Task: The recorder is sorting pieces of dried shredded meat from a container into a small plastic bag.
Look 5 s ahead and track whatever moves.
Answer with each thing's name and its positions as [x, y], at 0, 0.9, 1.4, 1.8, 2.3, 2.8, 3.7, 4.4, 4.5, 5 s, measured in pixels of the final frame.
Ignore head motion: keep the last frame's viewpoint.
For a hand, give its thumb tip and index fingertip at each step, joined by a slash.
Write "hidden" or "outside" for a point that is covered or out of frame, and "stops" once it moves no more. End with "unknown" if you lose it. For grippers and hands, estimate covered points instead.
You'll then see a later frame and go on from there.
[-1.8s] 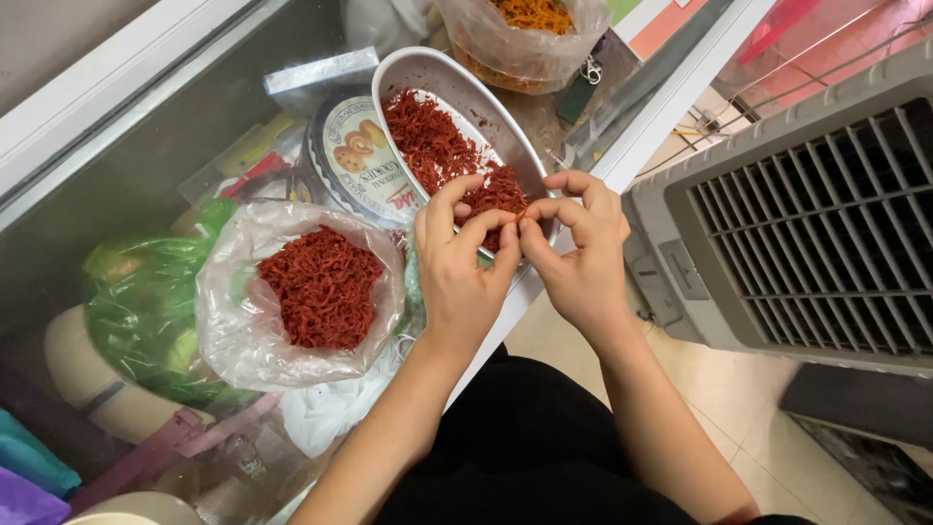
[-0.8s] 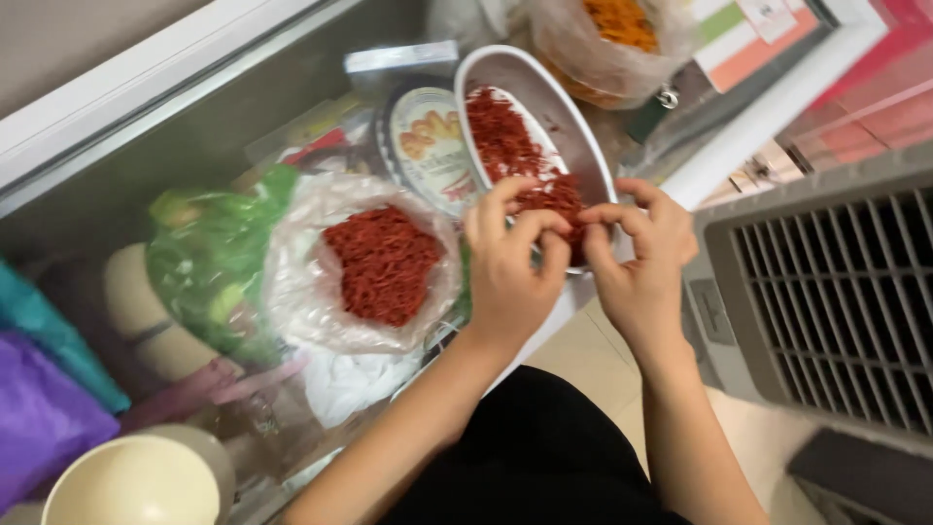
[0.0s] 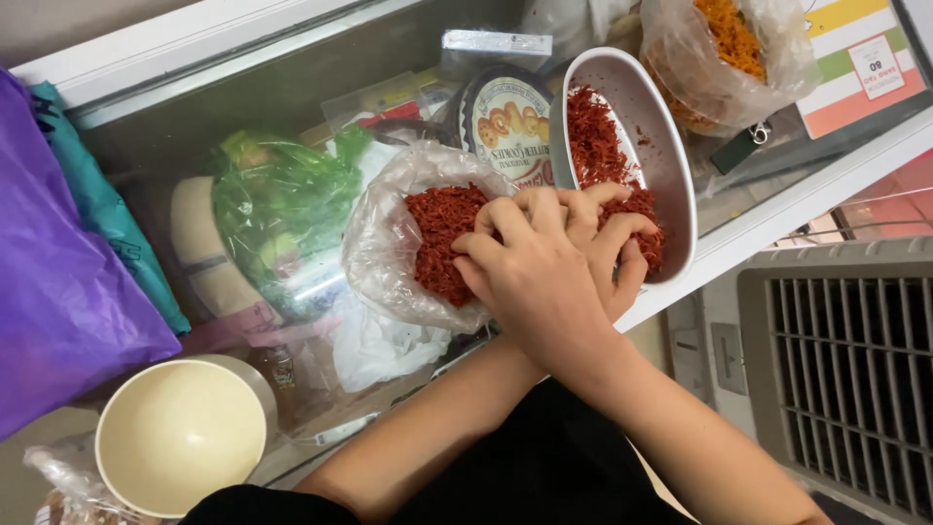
shred of dried red meat: hidden [739, 195] [669, 224] [650, 227] [640, 231] [642, 236] [650, 243] [667, 232] [656, 237] [648, 234]
left hand: [629, 248]/[640, 221] [625, 247]/[649, 221] [657, 229]/[664, 216] [649, 237]/[649, 225] [635, 239]/[637, 229] [638, 244]/[639, 235] [643, 251]/[644, 239] [644, 253]/[642, 244] [644, 251]/[641, 242] [641, 245]/[639, 236]
right hand: [464, 263]/[465, 245] [728, 213]/[731, 213] [676, 234]/[677, 229] [648, 236]/[654, 228] [639, 242]/[650, 235] [640, 252]/[649, 245] [646, 258]/[659, 253] [670, 246]/[679, 239] [659, 249]/[670, 242] [646, 254]/[652, 238]

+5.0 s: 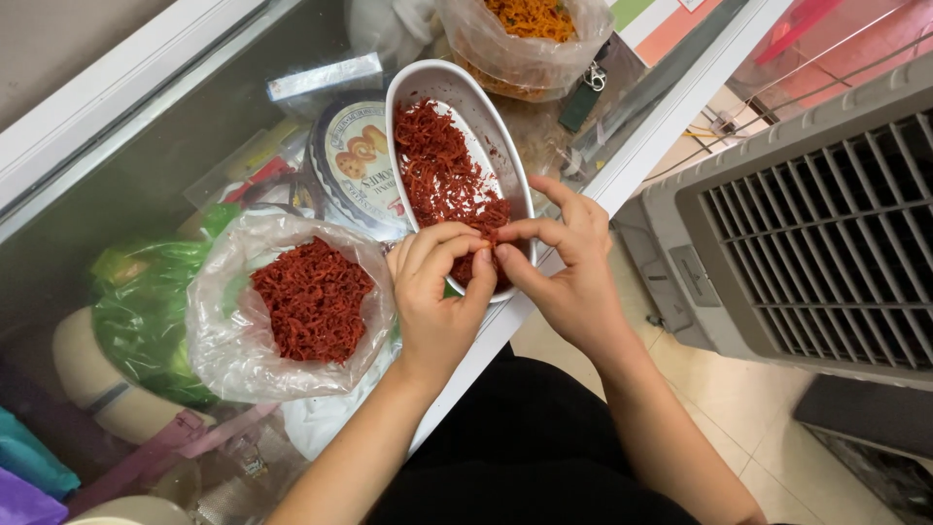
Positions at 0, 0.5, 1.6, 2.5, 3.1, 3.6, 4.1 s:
shred of dried red meat: [493, 239] [516, 229] [511, 224] [309, 297] hidden hidden hidden
shred of dried red meat: hidden hidden hidden hidden hidden [318, 300] [383, 252]
left hand: [486, 254]/[480, 247] [489, 258]/[481, 252] [475, 253]/[472, 230] [488, 273]/[489, 253] [486, 261]/[490, 244] [482, 264]/[485, 236] [490, 272]/[490, 254]
right hand: [502, 256]/[502, 239] [521, 239]/[528, 231] [514, 239]/[521, 226] [333, 305]/[320, 296] [341, 307]/[326, 296] [331, 309]/[334, 296] [397, 269]/[394, 253]

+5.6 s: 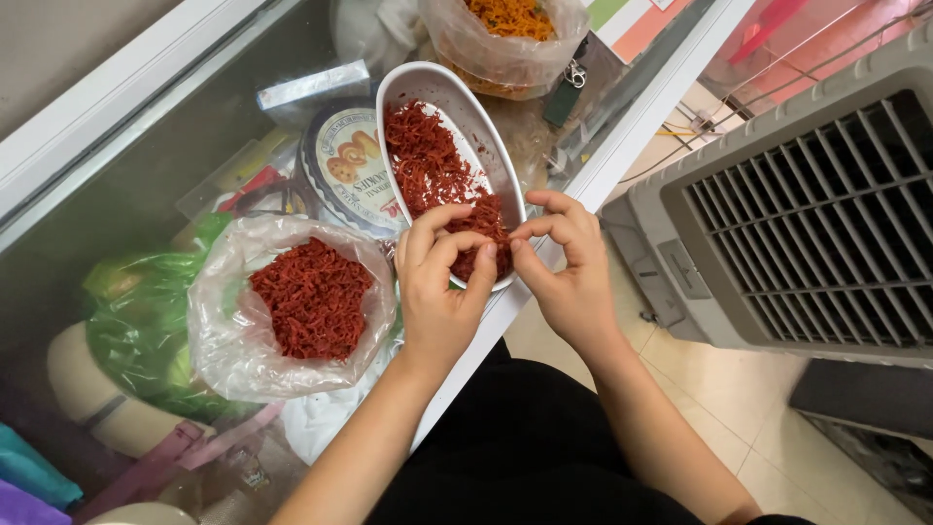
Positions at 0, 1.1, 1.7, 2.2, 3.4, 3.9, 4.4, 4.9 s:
right hand: [516, 247]/[519, 240] [509, 247]/[507, 241] [504, 247]/[507, 237] [520, 236]/[523, 233] [500, 251]/[507, 246] [519, 238]/[515, 244] [511, 245]/[510, 237] [496, 251]/[503, 238]

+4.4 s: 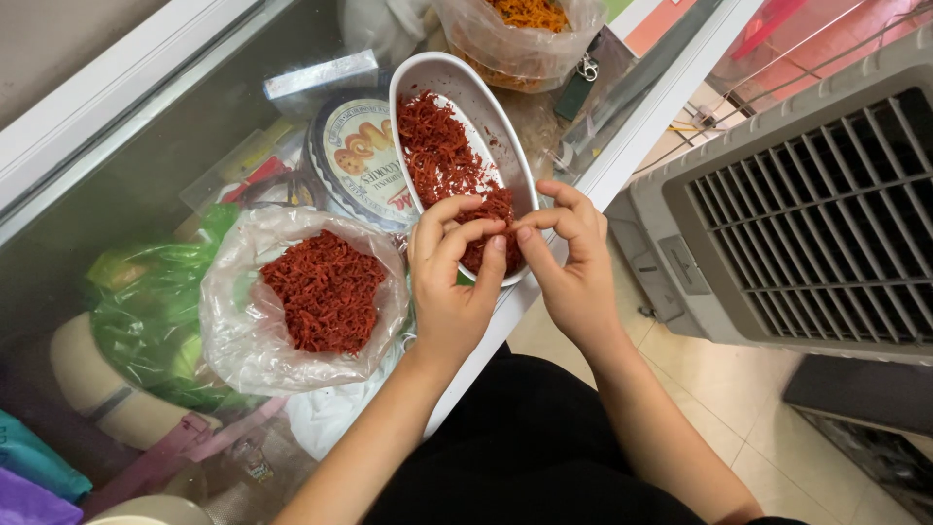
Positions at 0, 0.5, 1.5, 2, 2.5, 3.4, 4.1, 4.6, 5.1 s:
shred of dried red meat: [510, 229] [504, 230] [492, 241] [501, 236] [515, 237] [508, 239] [520, 229] [514, 219] [375, 285]
left hand: [500, 242]/[495, 227] [499, 241]/[494, 230] [485, 242]/[476, 234] [494, 244]/[487, 236] [508, 247]/[502, 234] [505, 247]/[496, 236] [492, 243]/[497, 231] [490, 249]/[495, 230] [512, 241]/[507, 210]
right hand: [523, 236]/[522, 228] [508, 242]/[515, 228] [505, 258]/[504, 239] [509, 247]/[512, 239] [520, 243]/[523, 241] [514, 252]/[520, 242] [528, 240]/[529, 229] [528, 225]/[518, 213] [388, 281]/[385, 281]

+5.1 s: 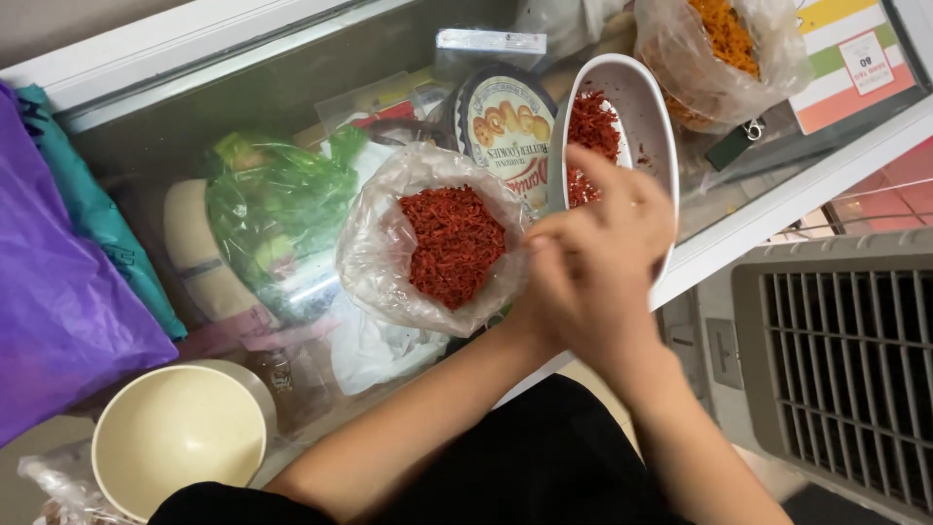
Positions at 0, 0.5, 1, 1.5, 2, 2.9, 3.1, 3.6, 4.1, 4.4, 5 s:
clear plastic bag of red shredded meat: [436, 241] [436, 241] [436, 241] [436, 241] [436, 241] [436, 241] [436, 241] [436, 241] [444, 211] [441, 205] [427, 211]
left hand: [634, 252]/[644, 221] [627, 252]/[646, 226] [643, 245]/[647, 219] [637, 246]/[638, 209] [635, 262]/[629, 219] [629, 246]/[627, 201] [629, 242]/[630, 202] [528, 287]/[489, 216] [471, 307]/[312, 217] [459, 275]/[324, 202] [435, 282]/[296, 220]
right hand: [540, 242]/[537, 240] [549, 265]/[538, 227] [700, 267]/[727, 233] [746, 235]/[722, 184] [730, 246]/[713, 209] [710, 254]/[731, 200] [726, 254]/[745, 206] [682, 262]/[713, 210] [663, 251]/[696, 202] [684, 237]/[706, 198] [498, 280]/[497, 254]

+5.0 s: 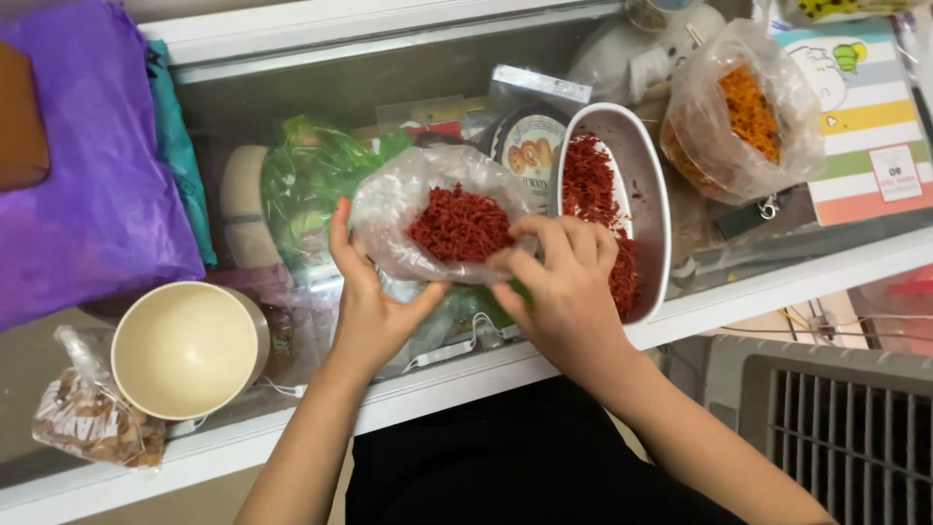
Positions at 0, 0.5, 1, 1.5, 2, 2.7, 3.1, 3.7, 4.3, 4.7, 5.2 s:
clear plastic bag of red shredded meat: [449, 216] [449, 225] [453, 233] [461, 223] [473, 207] [485, 187] stops
shred of dried red meat: hidden hidden [493, 233] [524, 225] [584, 224] [640, 243] [623, 256] [608, 260] [613, 262] [603, 262] [599, 268]
left hand: [443, 281]/[337, 198] [439, 275]/[352, 206] [450, 304]/[357, 223] [436, 271]/[361, 191] [423, 235]/[361, 160] [569, 277]/[574, 256] [614, 251]/[616, 236] [591, 255]/[594, 247] [603, 267]/[601, 255] [585, 263]/[588, 261] [575, 259]/[590, 267]
right hand: [497, 290]/[501, 266] [503, 301]/[497, 280] [497, 249]/[500, 227] [532, 239]/[537, 226] [595, 239]/[599, 226] [650, 257]/[644, 256] [633, 267]/[636, 265] [621, 277]/[624, 268] [627, 272]/[622, 268] [619, 278]/[631, 265] [613, 288]/[630, 274]

